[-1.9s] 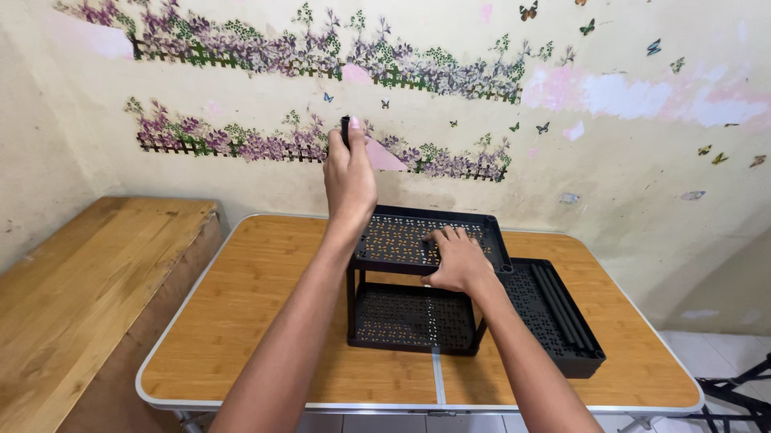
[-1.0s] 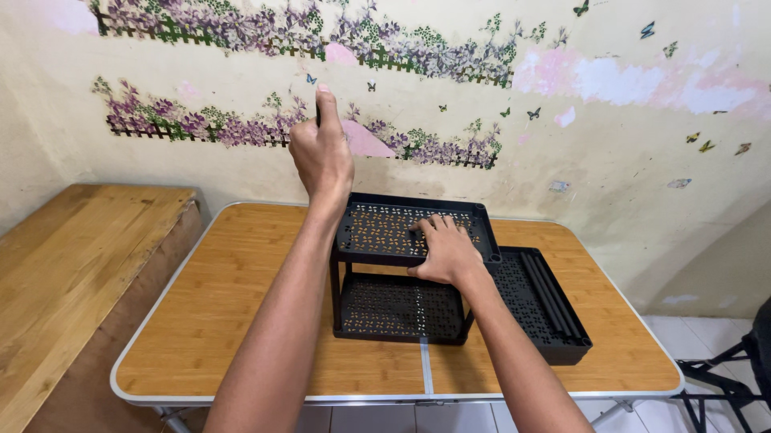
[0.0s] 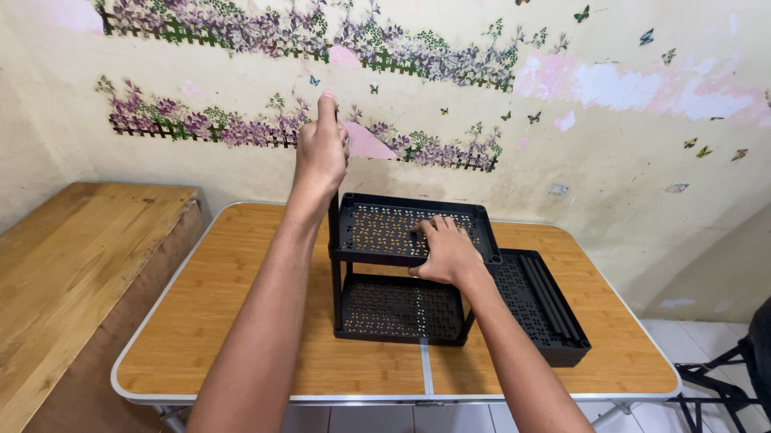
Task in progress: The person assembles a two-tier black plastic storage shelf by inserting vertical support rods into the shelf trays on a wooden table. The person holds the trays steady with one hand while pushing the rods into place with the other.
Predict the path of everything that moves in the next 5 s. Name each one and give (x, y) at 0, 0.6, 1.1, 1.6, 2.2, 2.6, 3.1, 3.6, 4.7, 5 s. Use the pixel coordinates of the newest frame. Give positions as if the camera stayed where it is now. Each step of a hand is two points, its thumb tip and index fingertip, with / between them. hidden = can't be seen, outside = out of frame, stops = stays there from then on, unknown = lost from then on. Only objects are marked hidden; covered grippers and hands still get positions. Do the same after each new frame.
left hand: (325, 92)/(331, 148) (330, 98)/(338, 143) (324, 102)/(336, 133) (339, 100)/(348, 128) (331, 94)/(347, 135) (322, 104)/(342, 152) (338, 112)/(349, 155) (319, 130)/(330, 173) (320, 131)/(330, 175) (336, 140)/(347, 157)

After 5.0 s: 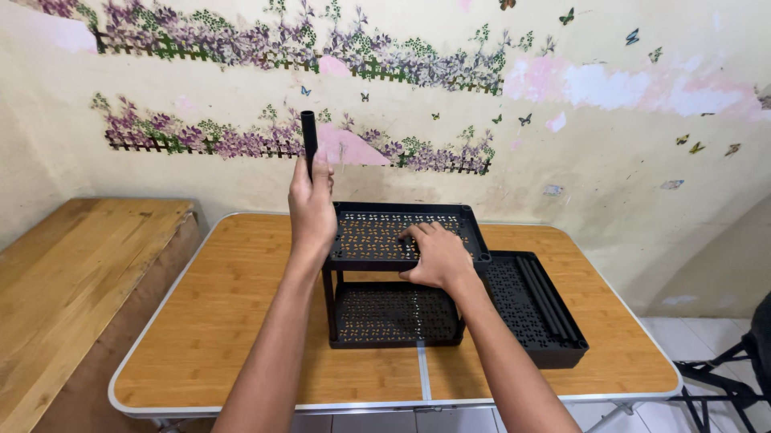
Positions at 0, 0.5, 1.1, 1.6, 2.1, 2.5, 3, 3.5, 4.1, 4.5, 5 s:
black two-tier plastic shelf: (398, 266) (399, 266) (395, 266) (394, 266) (394, 267) (397, 267) (398, 267) (399, 271) (398, 278) (389, 267) (380, 269)
black support rod: (318, 191) (319, 190) (318, 192) (314, 193) (316, 193) (318, 192) (317, 191) (317, 200) (343, 217) (421, 224) (439, 216)
left hand: (321, 152)/(334, 168) (328, 162)/(326, 200) (319, 126)/(328, 150) (302, 111)/(315, 155) (300, 106)/(306, 157) (313, 162)/(327, 184) (316, 169)/(329, 192) (306, 169)/(320, 206) (349, 241)/(347, 229) (360, 245)/(352, 246) (391, 251)/(378, 247)
right hand: (404, 276)/(405, 239) (405, 277)/(407, 238) (403, 278)/(404, 238) (405, 277)/(404, 239) (402, 277)/(403, 237) (404, 277)/(405, 240) (405, 277)/(407, 241) (414, 280)/(401, 243) (431, 277)/(398, 248) (441, 253)/(436, 224) (480, 128)/(435, 145)

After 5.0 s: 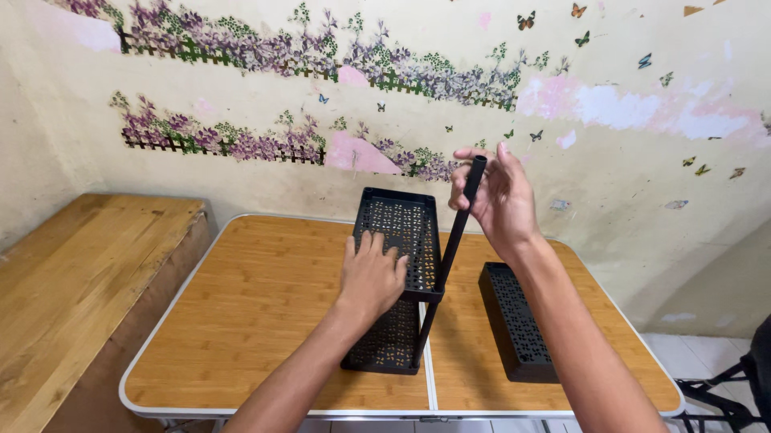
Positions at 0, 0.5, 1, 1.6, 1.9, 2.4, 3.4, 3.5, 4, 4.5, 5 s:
right hand: (505, 143)/(459, 157) (475, 148)/(464, 178) (468, 140)/(466, 174) (493, 153)/(473, 185) (492, 176)/(465, 202) (458, 182)/(465, 220) (451, 197)/(450, 231) (448, 204)/(445, 239) (442, 207)/(447, 241) (441, 212)/(455, 238) (443, 221)/(436, 248)

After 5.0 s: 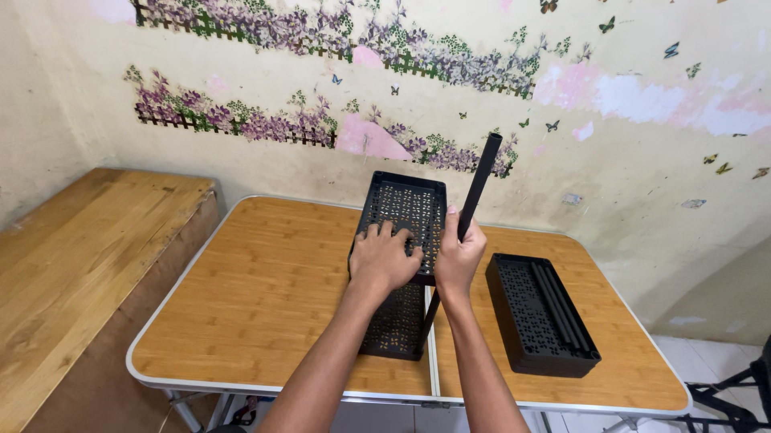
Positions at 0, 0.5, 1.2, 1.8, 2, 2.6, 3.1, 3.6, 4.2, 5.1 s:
right hand: (454, 208)/(446, 236) (451, 215)/(449, 253) (445, 219)/(453, 248) (490, 113)/(476, 151) (491, 121)/(473, 159) (479, 116)/(459, 155) (483, 117)/(477, 154) (479, 130)/(464, 161) (490, 128)/(476, 164) (496, 141)/(475, 169)

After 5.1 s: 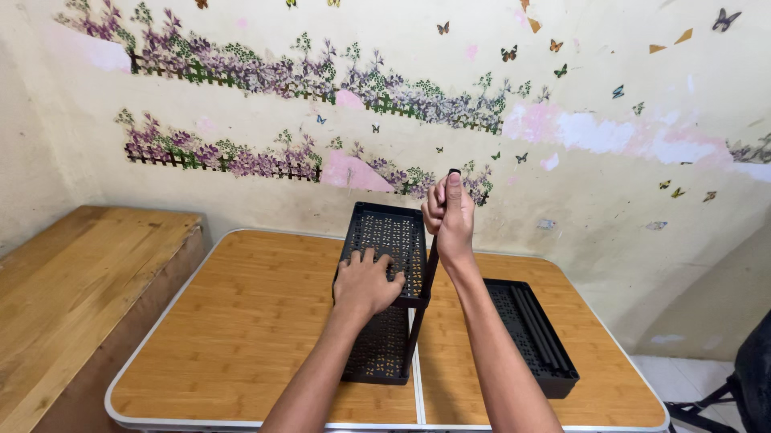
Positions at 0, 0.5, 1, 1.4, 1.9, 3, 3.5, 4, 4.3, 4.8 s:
black two-tier plastic shelf: (382, 289) (380, 288) (382, 288) (396, 297) (396, 296) (418, 295) (416, 294) (416, 295) (414, 288) (412, 290)
black support rod: (438, 238) (441, 234) (445, 238) (431, 249) (398, 250) (372, 225) (364, 226) (363, 225) (362, 212) (355, 216)
left hand: (400, 276)/(386, 260) (403, 281)/(389, 262) (405, 284)/(389, 263) (402, 287)/(398, 272) (381, 268)/(382, 264) (387, 182)/(393, 198) (380, 175)/(378, 211) (373, 175)/(371, 209) (369, 167)/(375, 174) (360, 140)/(362, 195)
right hand: (460, 176)/(445, 200) (449, 237)/(424, 261) (431, 257)/(423, 263) (437, 273)/(433, 280) (419, 281)/(421, 287) (402, 293)/(410, 287) (424, 304)/(419, 264) (427, 307)/(421, 264) (418, 301)/(422, 259) (414, 302)/(419, 259)

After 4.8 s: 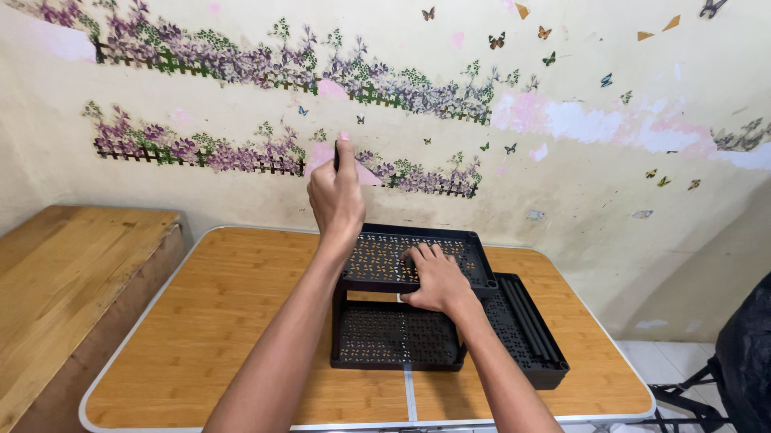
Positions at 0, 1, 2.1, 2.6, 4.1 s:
left hand: (344, 134)/(347, 193) (340, 132)/(355, 161) (334, 133)/(339, 175) (349, 134)/(337, 170) (346, 132)/(351, 177)

